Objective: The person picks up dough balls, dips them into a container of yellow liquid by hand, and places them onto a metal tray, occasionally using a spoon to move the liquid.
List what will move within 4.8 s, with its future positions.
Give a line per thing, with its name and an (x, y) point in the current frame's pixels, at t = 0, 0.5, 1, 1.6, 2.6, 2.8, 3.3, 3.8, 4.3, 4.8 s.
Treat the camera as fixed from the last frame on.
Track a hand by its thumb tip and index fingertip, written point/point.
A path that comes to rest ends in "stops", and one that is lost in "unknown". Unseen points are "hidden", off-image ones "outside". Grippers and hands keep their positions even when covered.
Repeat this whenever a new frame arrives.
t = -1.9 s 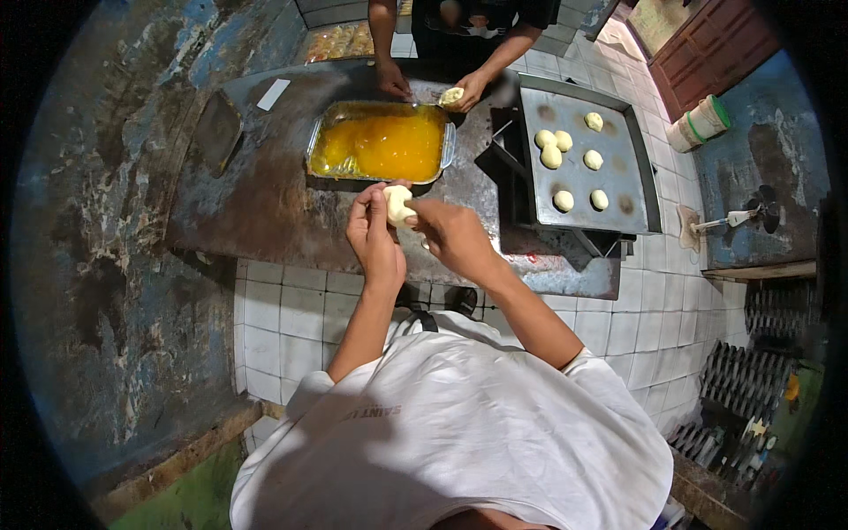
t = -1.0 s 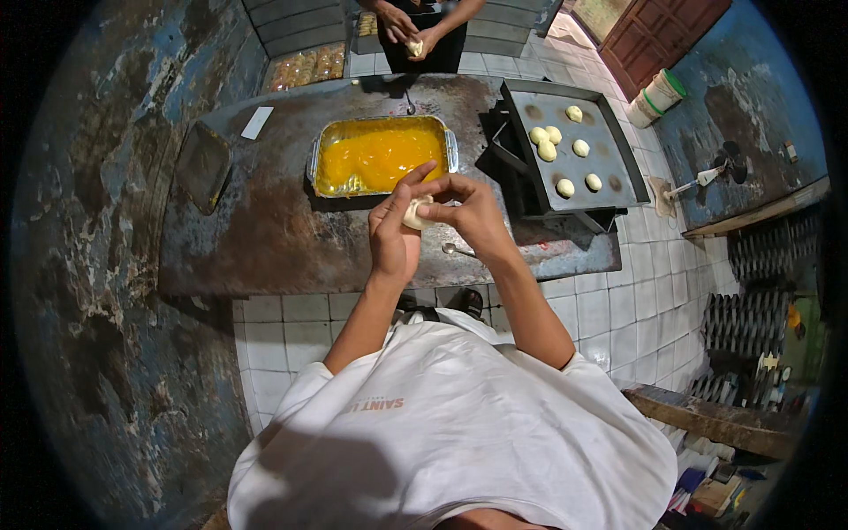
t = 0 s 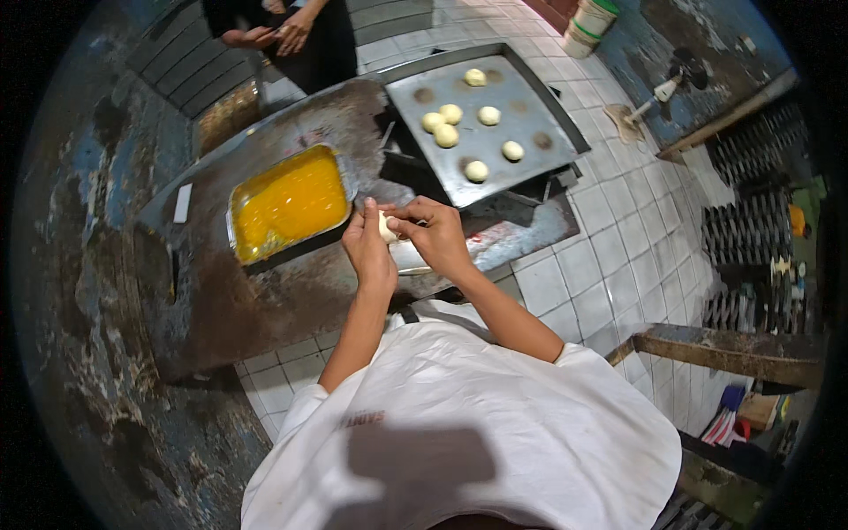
metal spoon: (412, 270) (412, 270) (412, 270) (412, 270) (390, 276) (374, 246) (332, 217) (321, 242) (388, 255) hidden
pale dough ball: (388, 227) (512, 192) (546, 144) stops
pale dough ball: (447, 135) (447, 135) (447, 135) (445, 135) (325, 283) (300, 300) (273, 298) (302, 263) (349, 256) (378, 262)
left hand: (368, 201)/(386, 208) (474, 211)/(470, 196) (349, 265)/(350, 259) (354, 244)/(353, 239) (306, 276)/(321, 269) (283, 288)/(298, 286) (259, 297)/(270, 289) (287, 259)/(298, 249) (304, 252)/(335, 236) (379, 278)/(363, 255)
right hand: (393, 225)/(392, 212) (518, 194)/(513, 190) (528, 115)/(533, 100) (459, 146)/(449, 134) (410, 274)/(398, 259) (392, 257)/(390, 249) (339, 216)/(345, 208) (343, 246)/(351, 244) (388, 259)/(391, 255) (392, 273)/(367, 239)

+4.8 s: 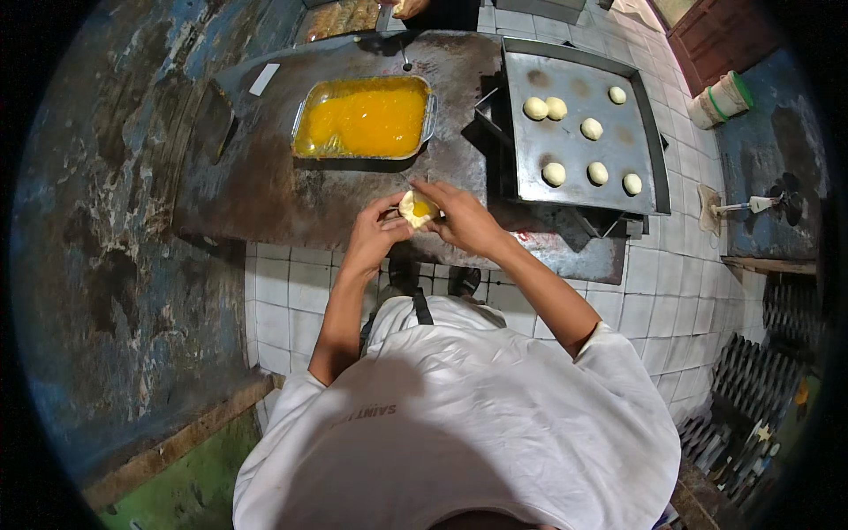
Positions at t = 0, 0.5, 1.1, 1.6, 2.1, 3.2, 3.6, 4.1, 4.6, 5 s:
metal spoon: hidden hidden hidden hidden hidden (462, 216) (462, 216) (462, 216) (424, 214) (426, 169)
pale dough ball: (417, 209) (368, 192) (316, 181) (307, 194) (335, 199) (627, 135) stops
pale dough ball: (555, 109) (555, 109) (555, 109) (555, 109) (555, 109) (555, 109) (555, 109) (513, 135) (391, 206) (323, 202)
left hand: (412, 226)/(407, 197) (348, 181)/(361, 172) (308, 163)/(325, 160) (312, 181)/(329, 169) (339, 167)/(354, 171) (365, 204)/(367, 199) (386, 201)/(389, 198) (495, 127)/(494, 122) (353, 190)/(382, 186) (309, 207)/(318, 190)
right hand: (426, 226)/(418, 183) (379, 205)/(380, 183) (332, 195)/(329, 170) (318, 204)/(320, 181) (346, 194)/(351, 178) (621, 136)/(628, 129) (581, 112)/(586, 98) (541, 105)/(520, 120) (434, 210)/(433, 205) (436, 177)/(432, 169)

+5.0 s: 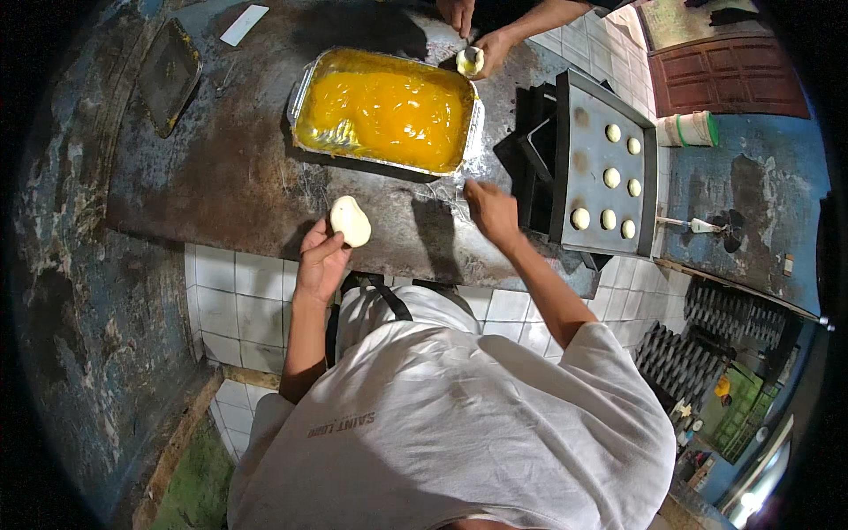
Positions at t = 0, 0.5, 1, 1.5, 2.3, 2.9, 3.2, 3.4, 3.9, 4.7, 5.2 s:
metal spoon: (460, 188) (447, 166) (442, 220) (442, 231) (442, 246) stops
pale dough ball: (350, 221) (332, 216) (432, 215) (481, 261) (490, 263) (439, 262) (427, 285) (421, 269) (424, 276) (559, 250) (582, 163)
left hand: (340, 234)/(344, 206) (305, 207)/(319, 197) (406, 197)/(422, 193) (442, 230)/(472, 228) (471, 248)/(470, 229) (423, 231)/(433, 225) (420, 260)/(458, 255) (403, 245)/(420, 230) (414, 244)/(431, 242) (545, 245)/(548, 230) (376, 262)/(377, 253)
right hand: (472, 200)/(468, 190) (457, 166)/(460, 163) (449, 235)/(456, 234) (476, 240)/(463, 225) (496, 280)/(504, 260) (448, 277)/(453, 260) (443, 269)/(449, 255) (428, 276)/(436, 248) (425, 262)/(437, 240) (554, 253)/(547, 232) (579, 154)/(586, 141)

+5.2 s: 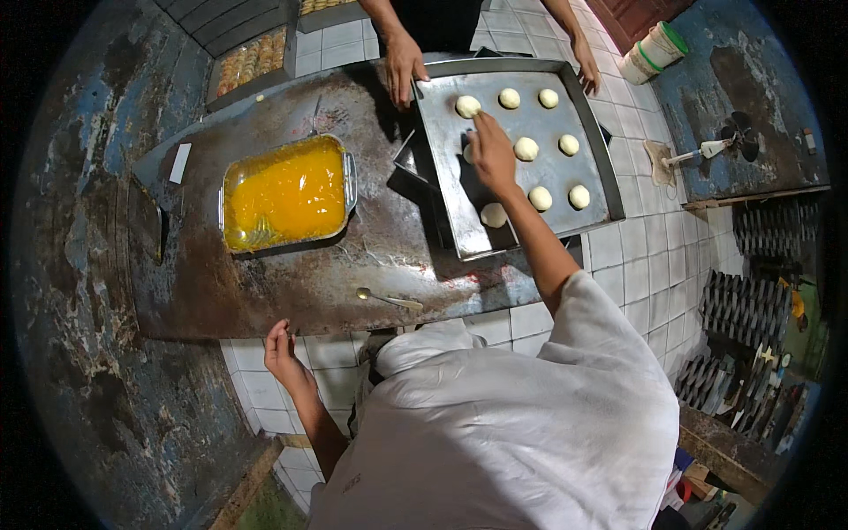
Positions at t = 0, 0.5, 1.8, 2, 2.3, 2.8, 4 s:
metal spoon: (388, 298) (388, 298) (388, 298) (368, 295) (354, 259) (311, 229) hidden
pale dough ball: (472, 152) (494, 137) hidden hidden hidden hidden hidden
pale dough ball: hidden hidden (381, 257) (325, 291) (282, 314) (251, 297) (352, 299)
left hand: (283, 328)/(285, 320) (292, 308)/(295, 303) (370, 251)/(379, 243) (295, 284)/(316, 274) (265, 297)/(271, 295) (231, 292)/(240, 287) (346, 305)/(342, 284)
right hand: (469, 144)/(475, 125) (471, 210)/(472, 197) (390, 237)/(384, 238) (380, 289)/(380, 279) (372, 274)/(372, 262) (320, 227)/(329, 221) (364, 318)/(341, 275)

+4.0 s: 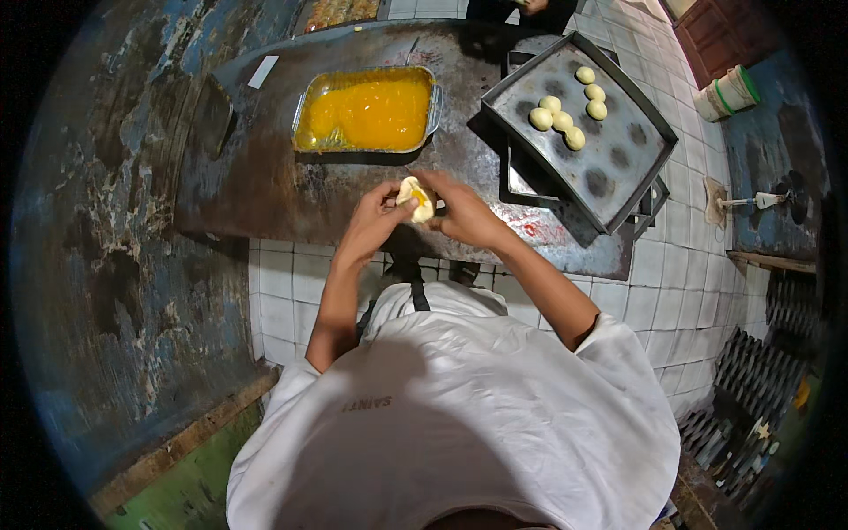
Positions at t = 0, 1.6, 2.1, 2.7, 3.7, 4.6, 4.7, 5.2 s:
pale dough ball: (416, 199) (341, 176) (343, 196) (434, 202) hidden (600, 182) stops
pale dough ball: (574, 138) (574, 138) (574, 138) (574, 138) (574, 138) (501, 167) (475, 179) (352, 218)
left hand: (409, 201)/(408, 185) (275, 181)/(290, 159) (275, 189)/(293, 186) (415, 169)/(443, 179) (344, 221)/(346, 217) (490, 152)/(499, 152) (464, 164)/(474, 164) (330, 196)/(342, 194)
right hand: (423, 220)/(412, 172) (297, 192)/(303, 177) (298, 202)/(307, 198) (434, 186)/(454, 176) (582, 159)/(602, 144) (522, 149)/(509, 157) (487, 153)/(487, 163) (444, 227)/(441, 211)

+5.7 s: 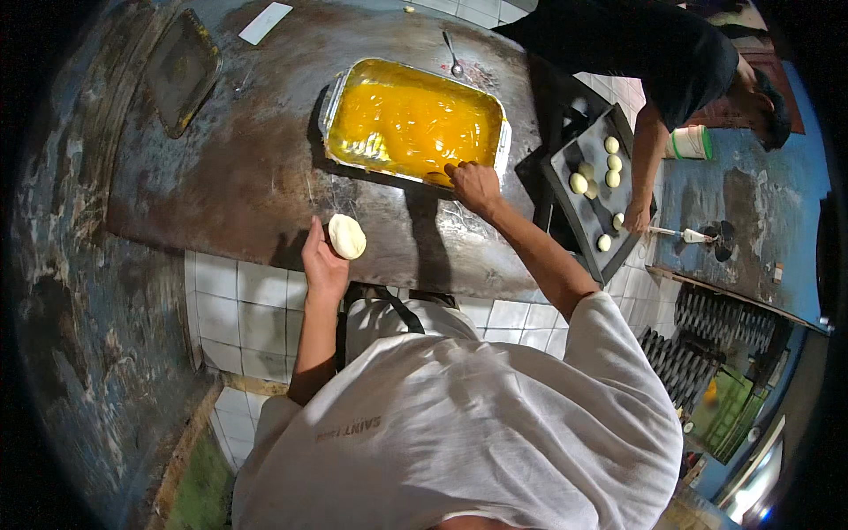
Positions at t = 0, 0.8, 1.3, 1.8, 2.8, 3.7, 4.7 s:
metal spoon: (448, 179) (448, 247) (455, 251) (461, 255) stops
pale dough ball: (346, 236) (426, 223) (482, 261) (510, 258) (463, 256) (466, 246) (572, 205)
left hand: (313, 219)/(329, 213) (411, 209)/(426, 201) (487, 250)/(488, 239) (513, 268)/(505, 243) (482, 262)/(498, 249) (481, 239)/(489, 242) (453, 250)/(449, 242)
right hand: (454, 175)/(453, 171) (447, 257)/(451, 256) (507, 273)/(494, 242) (543, 291)/(547, 275) (490, 275)/(497, 262) (487, 275)/(492, 257) (584, 215)/(586, 208)

